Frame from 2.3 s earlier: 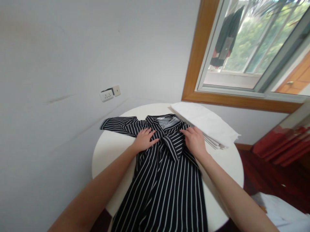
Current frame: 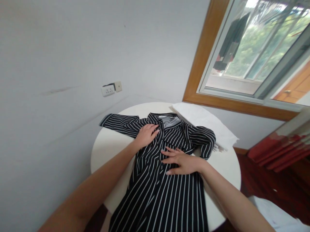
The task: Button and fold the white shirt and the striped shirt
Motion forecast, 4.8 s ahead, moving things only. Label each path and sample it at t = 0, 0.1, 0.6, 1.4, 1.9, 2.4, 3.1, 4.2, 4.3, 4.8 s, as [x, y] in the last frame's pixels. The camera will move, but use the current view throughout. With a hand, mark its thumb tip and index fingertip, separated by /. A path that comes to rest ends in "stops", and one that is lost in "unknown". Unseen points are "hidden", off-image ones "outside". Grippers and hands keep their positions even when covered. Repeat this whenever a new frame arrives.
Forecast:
black shirt with white stripes: [163, 173] [165, 172] [166, 170] [163, 171] [162, 171] [161, 172] [160, 164] [160, 165] [160, 166] [158, 179]
left hand: [158, 131]/[158, 126] [160, 135]/[158, 127] [158, 151]/[156, 132] [139, 159]/[136, 141] [152, 129]/[151, 128] [152, 130]/[151, 124] [155, 127]/[153, 122] [154, 125]/[158, 120] [156, 127]/[157, 121] [157, 140]/[159, 134]
right hand: [169, 177]/[160, 163] [169, 175]/[161, 165] [171, 148]/[171, 137] [174, 156]/[177, 139] [174, 137]/[174, 137] [172, 143]/[171, 135] [165, 122]/[170, 117] [157, 136]/[156, 129] [157, 138]/[156, 130] [155, 154]/[156, 141]

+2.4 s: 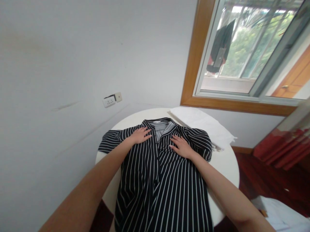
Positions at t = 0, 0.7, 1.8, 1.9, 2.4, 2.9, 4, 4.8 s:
black shirt with white stripes: [163, 175] [162, 168] [161, 169] [161, 170] [159, 182] [159, 179] stops
left hand: [151, 135]/[150, 129] [154, 132]/[153, 128] [153, 130]/[157, 126] [155, 132]/[156, 127] [157, 144]/[158, 139] [155, 136]/[156, 132] [155, 142]/[154, 135] [148, 134]/[148, 133]
right hand: [170, 146]/[170, 139] [163, 127]/[168, 122] [157, 141]/[155, 134] [156, 143]/[156, 135] [155, 158]/[156, 146] [161, 139]/[162, 135] [160, 139]/[161, 136] [157, 136]/[157, 134]

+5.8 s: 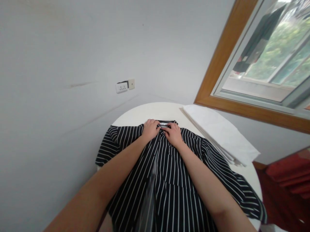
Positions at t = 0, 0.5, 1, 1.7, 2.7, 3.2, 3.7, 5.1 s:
left hand: [160, 127]/[159, 125] [149, 122]/[153, 121] [123, 127]/[118, 131] [156, 139]/[159, 134] [161, 125]/[160, 127] [156, 137]/[158, 134] [157, 137]/[157, 134] [159, 132]/[162, 131]
right hand: [164, 132]/[162, 129] [167, 133]/[164, 129] [169, 133]/[166, 128] [166, 136]/[165, 130] [174, 133]/[170, 127] [164, 136]/[162, 133] [166, 135]/[165, 133] [162, 136]/[166, 133]

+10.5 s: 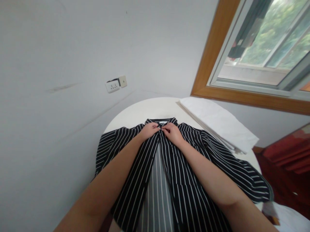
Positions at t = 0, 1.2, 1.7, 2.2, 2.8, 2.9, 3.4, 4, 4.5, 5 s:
black shirt with white stripes: [166, 175] [167, 175] [164, 164] [163, 168] [164, 172] [164, 172] [164, 173] stops
left hand: [160, 128]/[159, 129] [147, 125]/[143, 128] [147, 114]/[145, 113] [153, 123]/[155, 123] [154, 125]/[154, 121] [154, 125]/[154, 121] [153, 126]/[153, 127] [155, 134]/[153, 133] stops
right hand: [163, 130]/[160, 130] [177, 122]/[177, 121] [176, 117]/[177, 117] [175, 116]/[175, 115] [161, 140]/[161, 130] [161, 140]/[162, 128] [162, 132]/[161, 130] [161, 134]/[163, 133] [165, 129]/[163, 131] [164, 134]/[161, 135]

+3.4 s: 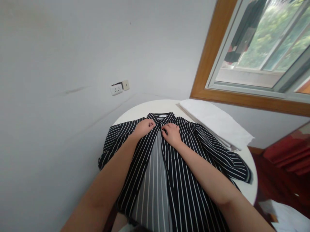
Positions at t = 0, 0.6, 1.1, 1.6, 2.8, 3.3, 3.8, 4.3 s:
left hand: [155, 125]/[154, 127] [157, 133]/[154, 132] [156, 134]/[154, 134] [156, 134]/[154, 134] [159, 132]/[156, 133] [168, 131]/[164, 132] [166, 132]/[162, 132] [165, 132]/[162, 132]

